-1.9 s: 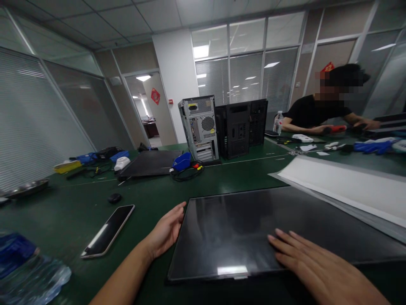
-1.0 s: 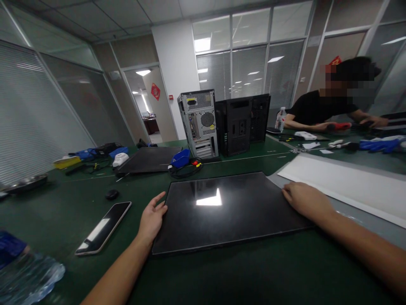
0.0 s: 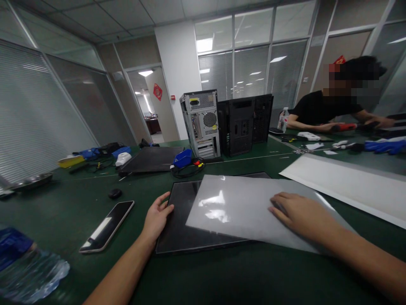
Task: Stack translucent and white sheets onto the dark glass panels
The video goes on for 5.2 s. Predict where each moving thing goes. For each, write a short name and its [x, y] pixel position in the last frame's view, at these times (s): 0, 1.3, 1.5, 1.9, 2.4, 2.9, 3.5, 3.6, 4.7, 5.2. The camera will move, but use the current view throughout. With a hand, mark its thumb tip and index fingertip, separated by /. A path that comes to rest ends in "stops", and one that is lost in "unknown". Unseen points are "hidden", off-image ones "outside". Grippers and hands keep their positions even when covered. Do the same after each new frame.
dark glass panel: [184, 212] [233, 235] [233, 235] [233, 235] hidden hidden hidden hidden hidden hidden
matte translucent sheet: hidden hidden hidden [285, 165] [283, 202] [243, 211] [231, 204] stops
glossy translucent sheet: hidden [358, 183] [360, 183] [364, 182] [352, 183] [352, 183] [352, 183] [352, 183] [336, 186] [278, 203]
left hand: [175, 205]/[171, 192] [177, 211]/[171, 189] [178, 214]/[174, 190] [179, 215]/[176, 191] [180, 214]/[178, 193] [180, 211]/[179, 193] [176, 210]/[178, 194] stops

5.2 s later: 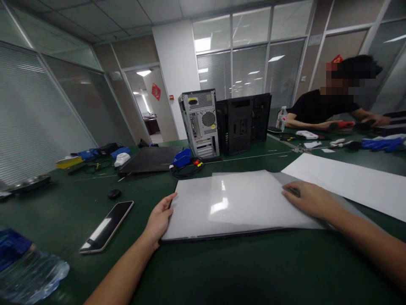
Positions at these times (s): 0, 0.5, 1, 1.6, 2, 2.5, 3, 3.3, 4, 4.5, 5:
glossy translucent sheet: [276, 201] [240, 203] [232, 202] [232, 202] [231, 203] [231, 202] [231, 202] [231, 202] hidden hidden hidden
white sheet: [352, 180] [352, 180] [352, 180] [352, 180] [352, 180] [352, 180] [332, 187] [312, 193] [232, 204] stops
right hand: [285, 190]/[285, 188] [279, 197]/[274, 190] [276, 204]/[266, 191] [297, 185]/[295, 179] [288, 192]/[281, 188] [300, 186]/[302, 177] unknown

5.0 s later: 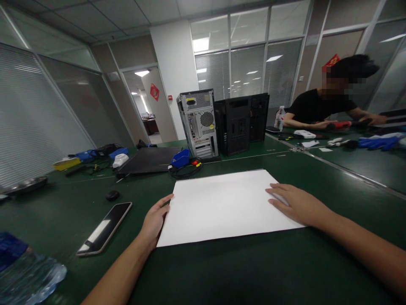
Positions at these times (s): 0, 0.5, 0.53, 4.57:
white sheet: [227, 205] [236, 207] [240, 209] hidden
right hand: [272, 202]/[267, 189] [270, 216]/[256, 199] [268, 222]/[253, 203] unknown

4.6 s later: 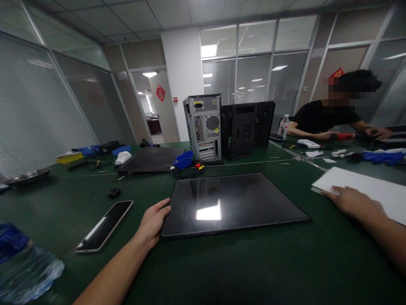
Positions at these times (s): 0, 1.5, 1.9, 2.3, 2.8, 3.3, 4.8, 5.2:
dark glass panel: [228, 202] [179, 209] hidden hidden hidden hidden hidden hidden
glossy translucent sheet: hidden [369, 196] [369, 196] [369, 196] [369, 196] hidden [257, 205] [250, 204]
white sheet: hidden [242, 202] [229, 199] [228, 199] stops
left hand: [173, 208]/[171, 198] [177, 209]/[176, 196] [179, 213]/[176, 198] [176, 216]/[177, 198] [175, 217]/[176, 199] stops

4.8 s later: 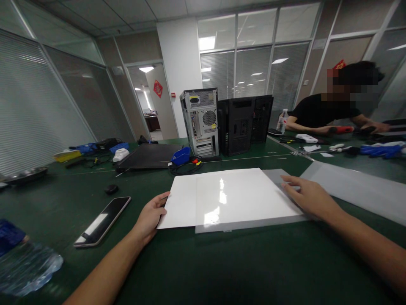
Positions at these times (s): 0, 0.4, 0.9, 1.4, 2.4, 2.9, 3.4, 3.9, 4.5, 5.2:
matte translucent sheet: [362, 188] [362, 188] [362, 188] [362, 188] [362, 188] [348, 186] [306, 183] [279, 189] [239, 194] [226, 197]
glossy translucent sheet: [251, 199] [244, 198] [233, 197] [229, 196] [224, 196] [224, 196] [224, 196] [224, 196] hidden hidden
right hand: [284, 186]/[282, 179] [279, 192]/[276, 188] [276, 196]/[270, 191] [276, 198]/[273, 195] [292, 186]/[290, 178] [307, 186]/[307, 186] [287, 190]/[284, 188] [291, 190]/[295, 184] [284, 192]/[285, 187] [272, 197]/[270, 191]

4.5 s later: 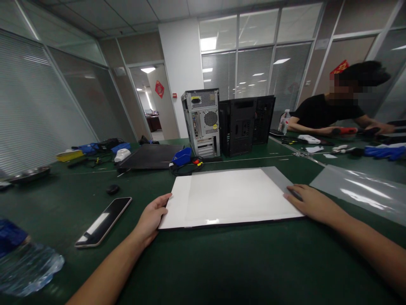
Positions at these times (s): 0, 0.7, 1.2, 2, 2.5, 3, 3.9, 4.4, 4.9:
glossy translucent sheet: [365, 193] [365, 193] [370, 193] [364, 198] [310, 193] [264, 194] [240, 198] [231, 197] [229, 197]
matte translucent sheet: [241, 196] [227, 198] [227, 198] [227, 198] [227, 198] hidden hidden hidden hidden
right hand: [286, 194]/[288, 188] [274, 199]/[272, 193] [316, 188]/[326, 188] [305, 181]/[305, 170] [291, 189]/[292, 180] [305, 185]/[310, 180] [286, 194]/[285, 186] [280, 200]/[277, 182] [278, 201]/[274, 187]

